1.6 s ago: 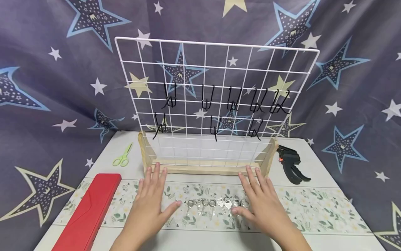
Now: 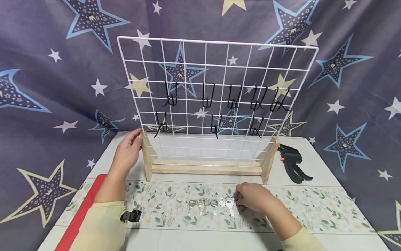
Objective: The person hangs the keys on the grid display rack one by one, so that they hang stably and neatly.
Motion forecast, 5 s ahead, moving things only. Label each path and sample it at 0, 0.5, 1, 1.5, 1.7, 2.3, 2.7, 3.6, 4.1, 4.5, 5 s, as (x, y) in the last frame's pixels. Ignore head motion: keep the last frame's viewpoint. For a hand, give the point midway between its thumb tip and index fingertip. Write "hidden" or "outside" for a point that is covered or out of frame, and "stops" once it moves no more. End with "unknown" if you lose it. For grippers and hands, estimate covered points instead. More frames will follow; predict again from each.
silver key with ring: hidden hidden (246, 200) (244, 192) (245, 182) (258, 160) (261, 150) (258, 146) (257, 142) (253, 140) (253, 138)
right hand: (232, 199) (238, 202) (242, 200) (240, 186) (241, 177) (255, 152) (260, 141) (258, 140) (255, 137) (254, 136) (253, 134)

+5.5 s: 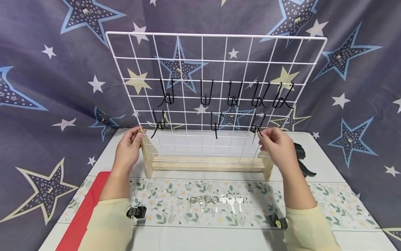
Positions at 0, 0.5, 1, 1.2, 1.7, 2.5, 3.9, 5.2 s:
right hand: (255, 135) (244, 159) (236, 183) (235, 189) (234, 197) (235, 196) (238, 197) (237, 189)

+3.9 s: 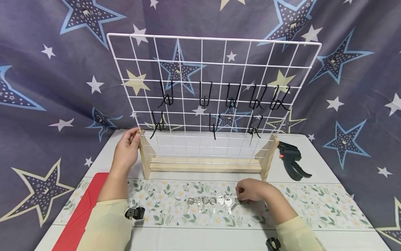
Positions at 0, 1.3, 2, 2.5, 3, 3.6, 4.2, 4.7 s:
silver key with ring: (237, 200) (237, 195) (231, 174) (228, 163) (223, 159) (217, 152) (214, 148) (214, 145)
right hand: (235, 198) (234, 190) (227, 168) (225, 157) (221, 150) (216, 142) (213, 139) (213, 139)

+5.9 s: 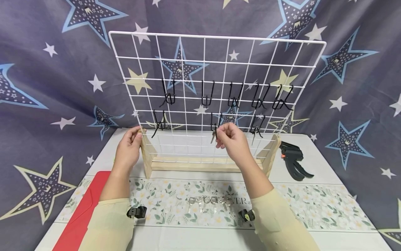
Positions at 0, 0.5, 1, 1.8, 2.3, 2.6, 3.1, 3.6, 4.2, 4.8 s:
silver key with ring: (229, 202) (229, 202) (229, 202) (229, 202) (229, 202) (229, 203) (229, 202) (229, 198) (222, 186) (211, 180)
right hand: (213, 131) (214, 130) (216, 132) (222, 164) (222, 189) (224, 197) (224, 197) (226, 194) (218, 181) (208, 172)

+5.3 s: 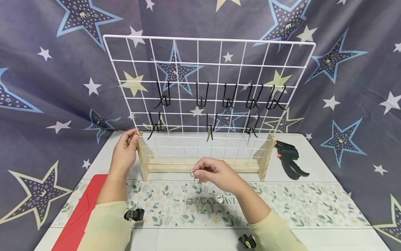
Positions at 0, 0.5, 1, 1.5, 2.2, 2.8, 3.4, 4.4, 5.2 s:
silver key with ring: (194, 178) (185, 176) (181, 173) (174, 163) (160, 154) (152, 148) (153, 146) (158, 136) (157, 134)
right hand: (191, 173) (182, 171) (178, 167) (172, 157) (158, 147) (150, 141) (150, 139) (156, 129) (168, 142)

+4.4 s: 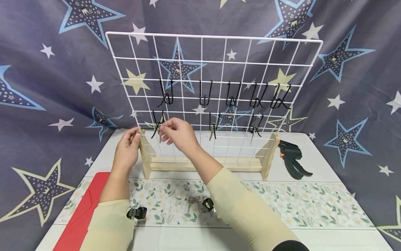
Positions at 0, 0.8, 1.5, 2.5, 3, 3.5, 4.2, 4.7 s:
silver key with ring: (222, 201) (222, 201) (222, 201) (222, 200) (223, 198) (223, 185) (239, 171) (258, 159)
right hand: (158, 127) (170, 141) (201, 175) (220, 198) (220, 193) (219, 179) (235, 162) (257, 152)

